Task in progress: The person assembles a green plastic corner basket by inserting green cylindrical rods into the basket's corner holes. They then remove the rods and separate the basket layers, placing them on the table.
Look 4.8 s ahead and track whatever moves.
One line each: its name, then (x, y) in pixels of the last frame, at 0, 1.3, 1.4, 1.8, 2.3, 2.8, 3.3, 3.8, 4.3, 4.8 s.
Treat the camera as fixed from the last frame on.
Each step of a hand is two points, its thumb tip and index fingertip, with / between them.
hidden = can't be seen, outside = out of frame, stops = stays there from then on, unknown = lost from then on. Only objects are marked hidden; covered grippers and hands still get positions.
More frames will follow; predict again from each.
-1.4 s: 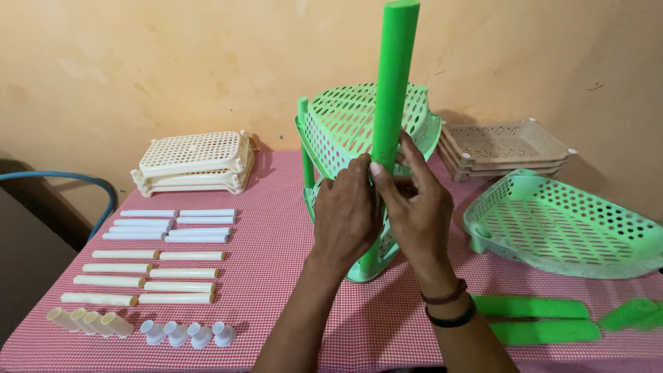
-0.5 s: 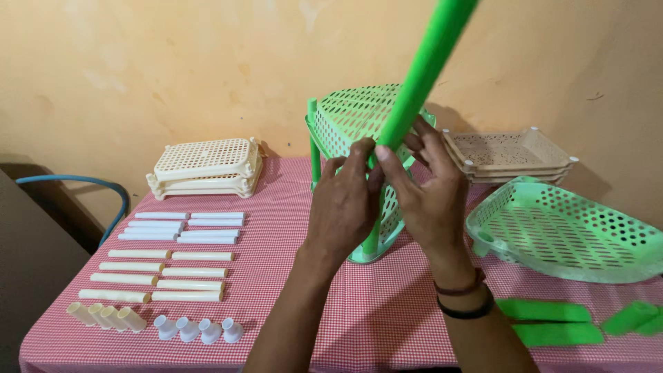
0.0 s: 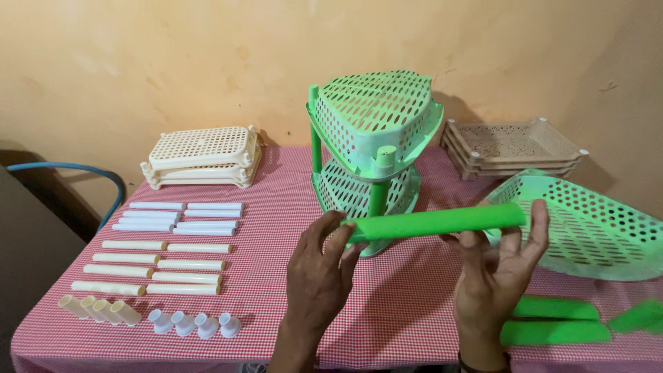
green plastic rod: (435, 222) (390, 238) (389, 239) (389, 237) (388, 237) (390, 239) (389, 249) (391, 248) (391, 242) (394, 248)
left hand: (360, 247)/(348, 222) (338, 252)/(318, 239) (338, 252)/(318, 239) (339, 251)/(317, 240) (340, 251)/(315, 236) (340, 254)/(314, 233) (333, 258)/(313, 237) (333, 256)/(315, 238) (343, 254)/(314, 230) (338, 254)/(316, 232)
right hand: (470, 234)/(536, 204) (434, 256)/(458, 228) (435, 258)/(458, 228) (427, 260)/(469, 229) (423, 262)/(468, 230) (425, 267)/(472, 237) (443, 266)/(465, 239) (444, 264)/(465, 245) (438, 263)/(463, 243) (442, 263)/(469, 243)

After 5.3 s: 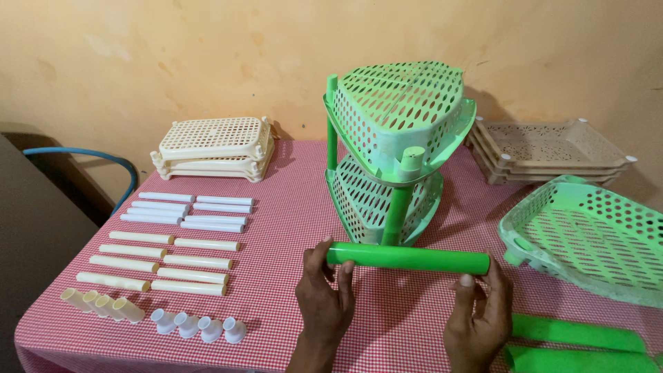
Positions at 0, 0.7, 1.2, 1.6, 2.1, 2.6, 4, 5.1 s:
green plastic rod: (408, 258) (417, 260) (417, 249) (394, 247) (379, 231) (385, 217) (414, 236) (434, 228)
left hand: (348, 260)/(328, 239) (373, 264)/(339, 227) (368, 240)/(360, 225) (370, 245)/(361, 216) (371, 240)/(367, 206) (375, 235)/(369, 208) (424, 271)/(435, 225) (433, 261)/(435, 212)
right hand: (467, 277)/(484, 254) (473, 280)/(496, 263) (444, 272)/(477, 250) (392, 272)/(426, 247) (371, 252)/(401, 224) (380, 237)/(414, 207) (420, 244)/(437, 205) (409, 255)/(414, 227)

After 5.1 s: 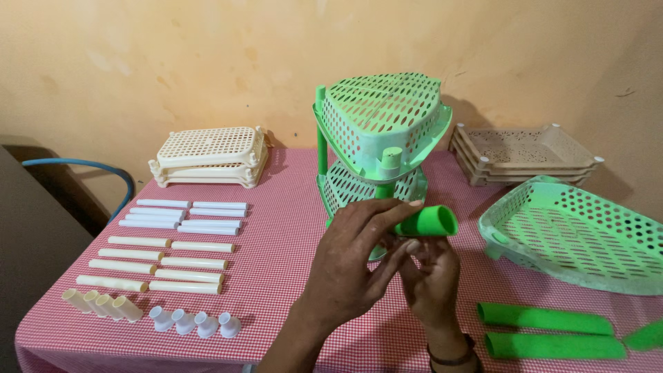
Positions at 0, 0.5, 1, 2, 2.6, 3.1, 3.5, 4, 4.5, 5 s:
green plastic rod: (416, 222) (414, 208) (406, 199) (393, 206) (388, 207) (393, 207) (392, 206) (394, 204) (388, 208) (388, 210)
left hand: (414, 249)/(413, 204) (367, 230)/(348, 194) (355, 210)/(326, 190) (345, 216)/(310, 191) (344, 214)/(304, 193) (354, 218)/(309, 194) (356, 218)/(305, 189) (355, 216)/(313, 192) (353, 216)/(310, 191) (341, 215)/(303, 187)
right hand: (396, 249)/(401, 224) (443, 216)/(442, 198) (450, 218)/(493, 190) (455, 224)/(467, 216) (449, 224)/(464, 209) (452, 224)/(477, 209) (453, 224)/(473, 208) (453, 222)/(462, 201) (446, 224)/(458, 209) (449, 224)/(465, 205)

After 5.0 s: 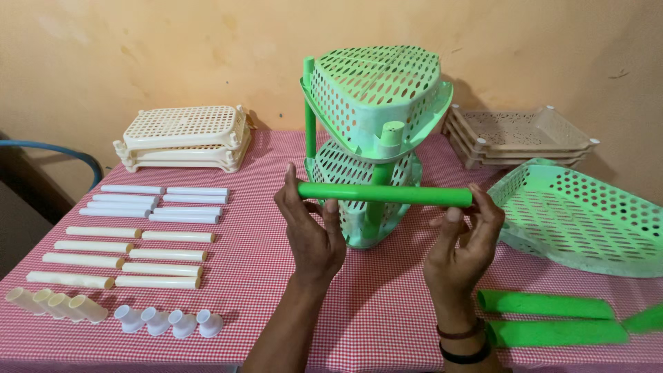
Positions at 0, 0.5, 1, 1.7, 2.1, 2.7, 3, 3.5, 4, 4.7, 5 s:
green plastic rod: (384, 194) (394, 190) (402, 193) (389, 212) (375, 194) (412, 182) (435, 195) (418, 225) (416, 219) (470, 226) (502, 244)
left hand: (331, 199)/(288, 168) (332, 199)/(295, 173) (342, 203)/(308, 171) (359, 204)/(334, 174) (363, 213)/(349, 191) (392, 241)/(377, 206) (411, 285)/(420, 243) (432, 262)/(426, 225) (425, 243)/(427, 187) (429, 258)/(430, 217) (473, 271)/(470, 239)
right hand: (452, 209)/(469, 187) (453, 207)/(482, 175) (447, 213)/(492, 189) (392, 235)/(433, 212) (350, 203)/(383, 166) (395, 169)/(443, 125) (438, 138)/(459, 104) (439, 220)/(410, 204) (445, 233)/(433, 207) (581, 213)/(556, 192) (596, 242)/(583, 221)

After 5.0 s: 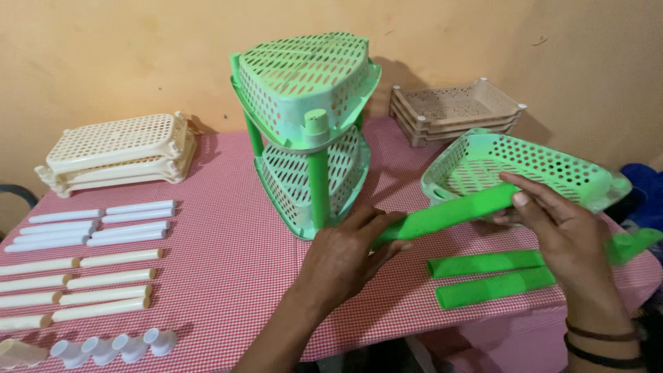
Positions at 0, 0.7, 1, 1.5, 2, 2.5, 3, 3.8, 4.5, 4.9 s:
green plastic rod: (443, 216) (471, 243) (467, 244) (475, 240) (476, 240) (474, 247) stops
two-tier green corner basket rack: (308, 126) (308, 126) (308, 126) (308, 126) (308, 126) (308, 126) (308, 126) (308, 126) (307, 156) (303, 176)
left hand: (408, 247)/(402, 216) (451, 255)/(445, 236) (451, 250)/(446, 236) (476, 292)/(462, 239) (470, 281)/(460, 239) (488, 275)/(471, 222) (476, 265)/(438, 198) (298, 190)/(250, 157) (304, 194)/(301, 167) (301, 233)/(287, 193)
right hand: (518, 200)/(507, 182) (515, 253)/(522, 231) (505, 259)/(513, 236) (494, 270)/(502, 233) (492, 267)/(498, 235) (505, 271)/(518, 230) (512, 266)/(530, 213) (288, 192)/(313, 135) (297, 189)/(309, 142) (287, 231)/(299, 174)

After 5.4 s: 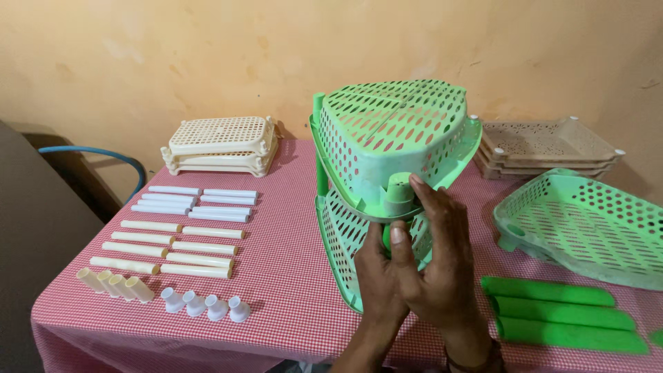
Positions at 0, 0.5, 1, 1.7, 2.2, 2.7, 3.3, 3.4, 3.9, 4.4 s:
two-tier green corner basket rack: (392, 189) (390, 188) (389, 186) (383, 185) (369, 187) (372, 188) (388, 189) (390, 192) (383, 185) (383, 178)
left hand: (404, 225)/(400, 202) (404, 229)/(402, 208) (321, 198)/(357, 189) (362, 190)/(372, 190) (418, 231)/(414, 222) (268, 175)/(249, 159) (343, 209)/(326, 188) (353, 218)/(346, 203) (382, 217)/(392, 210) (422, 220)/(421, 190)
right hand: (397, 227)/(417, 180) (396, 234)/(420, 183) (384, 254)/(421, 199) (411, 249)/(423, 207) (459, 228)/(502, 189) (388, 252)/(417, 205) (421, 217)/(477, 173) (412, 231)/(465, 185) (425, 213)/(465, 171) (417, 229)/(454, 182)

